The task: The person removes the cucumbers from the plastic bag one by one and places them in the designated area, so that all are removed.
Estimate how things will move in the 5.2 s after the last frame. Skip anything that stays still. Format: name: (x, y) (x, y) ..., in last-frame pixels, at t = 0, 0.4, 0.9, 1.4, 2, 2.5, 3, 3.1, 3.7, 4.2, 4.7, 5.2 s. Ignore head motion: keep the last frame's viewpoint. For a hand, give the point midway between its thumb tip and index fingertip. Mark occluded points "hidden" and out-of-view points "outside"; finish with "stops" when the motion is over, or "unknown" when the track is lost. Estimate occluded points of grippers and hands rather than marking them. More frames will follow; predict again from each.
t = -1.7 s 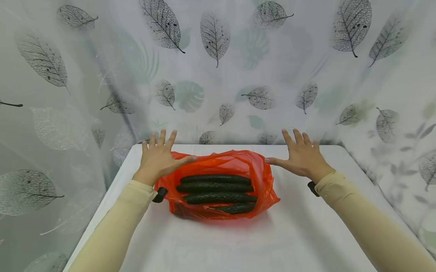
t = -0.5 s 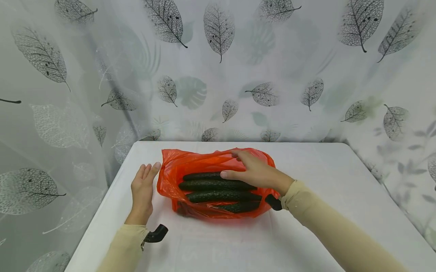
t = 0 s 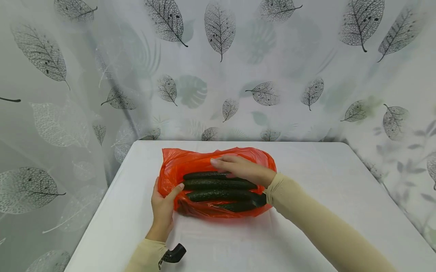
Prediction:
green cucumber: (223, 196) (223, 196) (223, 196) (223, 196) (224, 196) (225, 197) (225, 197) (224, 197) (221, 192) (219, 188) (220, 182) (230, 164)
left hand: (171, 179) (175, 186) (178, 188) (179, 187) (180, 187) (182, 188) (183, 190) (182, 190) (175, 189) stops
right hand: (214, 163) (211, 170) (215, 178) (216, 192) (216, 195) (219, 196) (220, 195) (220, 195) (222, 192) (224, 188) (223, 182) (231, 166)

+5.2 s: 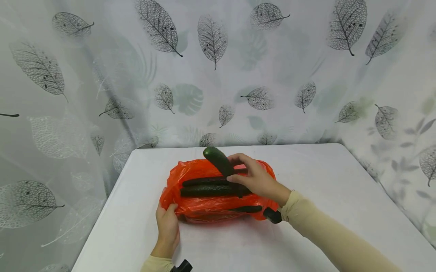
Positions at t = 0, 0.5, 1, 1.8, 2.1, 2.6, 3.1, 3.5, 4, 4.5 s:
green cucumber: (227, 168) (244, 144) (258, 134) (270, 141) (280, 144) (299, 153) (311, 164) (313, 169) (314, 173) (315, 176)
right hand: (228, 170) (242, 149) (260, 133) (274, 141) (285, 145) (300, 154) (308, 166) (310, 171) (311, 174) (311, 177)

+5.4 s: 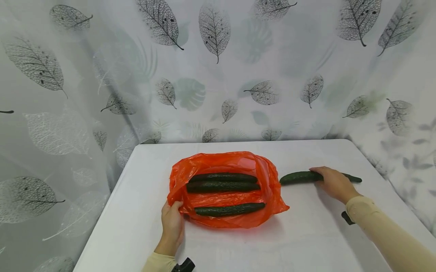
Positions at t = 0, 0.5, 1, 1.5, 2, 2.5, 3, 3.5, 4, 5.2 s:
right hand: (315, 177) (307, 173) (292, 154) (251, 158) (218, 161) (215, 168) (214, 187) (214, 196) (216, 202) (217, 211)

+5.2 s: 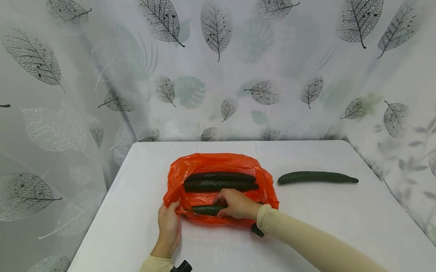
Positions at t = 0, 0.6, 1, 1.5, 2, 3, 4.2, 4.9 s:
green cucumber: (225, 210) (225, 207) (224, 204) (223, 199) (220, 188) (224, 166) (277, 136) (306, 156)
right hand: (216, 211) (216, 208) (217, 204) (220, 198) (223, 189) (229, 171) (282, 139) (305, 157)

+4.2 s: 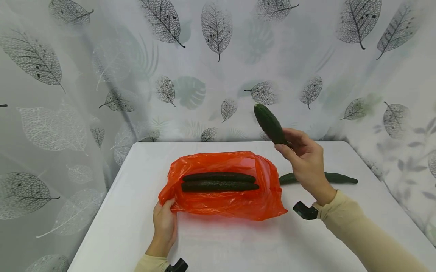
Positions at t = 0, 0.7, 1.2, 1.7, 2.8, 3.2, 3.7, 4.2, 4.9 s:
green cucumber: (277, 135) (306, 156) (316, 173) (321, 178) (319, 186) stops
right hand: (281, 139) (304, 157) (313, 174) (315, 184) (316, 188) (313, 190) (305, 180) (282, 160) (228, 166)

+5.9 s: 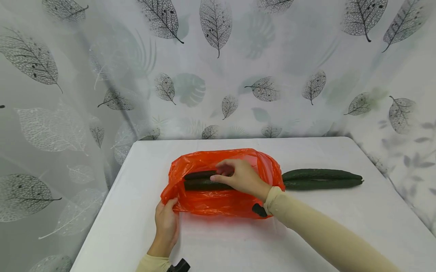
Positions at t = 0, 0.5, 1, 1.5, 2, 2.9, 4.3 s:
green cucumber: (221, 184) (221, 184) (221, 184) (221, 187) (221, 190) (221, 190) (211, 180)
right hand: (215, 174) (217, 181) (218, 182) (218, 185) (219, 190) (222, 190) (219, 183)

